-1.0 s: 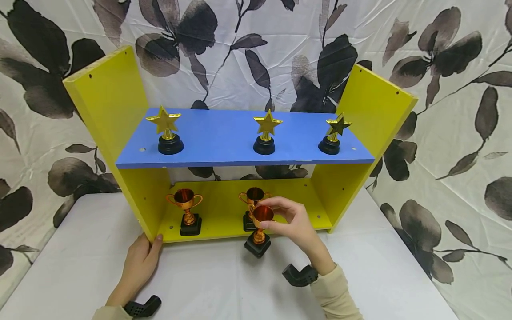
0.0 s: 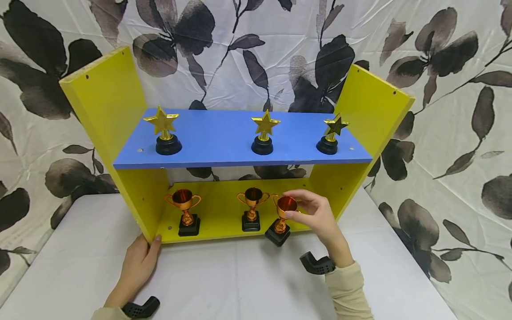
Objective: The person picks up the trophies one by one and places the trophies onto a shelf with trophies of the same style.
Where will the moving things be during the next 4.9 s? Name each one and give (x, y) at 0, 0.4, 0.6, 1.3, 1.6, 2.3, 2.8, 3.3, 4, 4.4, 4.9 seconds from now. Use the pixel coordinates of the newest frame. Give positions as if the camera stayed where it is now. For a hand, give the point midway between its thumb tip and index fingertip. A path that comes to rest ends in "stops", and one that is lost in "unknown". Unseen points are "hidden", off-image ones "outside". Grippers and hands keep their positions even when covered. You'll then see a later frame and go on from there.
bronze cup trophy with black base: (282, 220) (287, 217) (290, 216) (297, 214) (301, 212) (304, 210) stops
right hand: (278, 204) (283, 202) (286, 201) (293, 198) (297, 196) (301, 194) stops

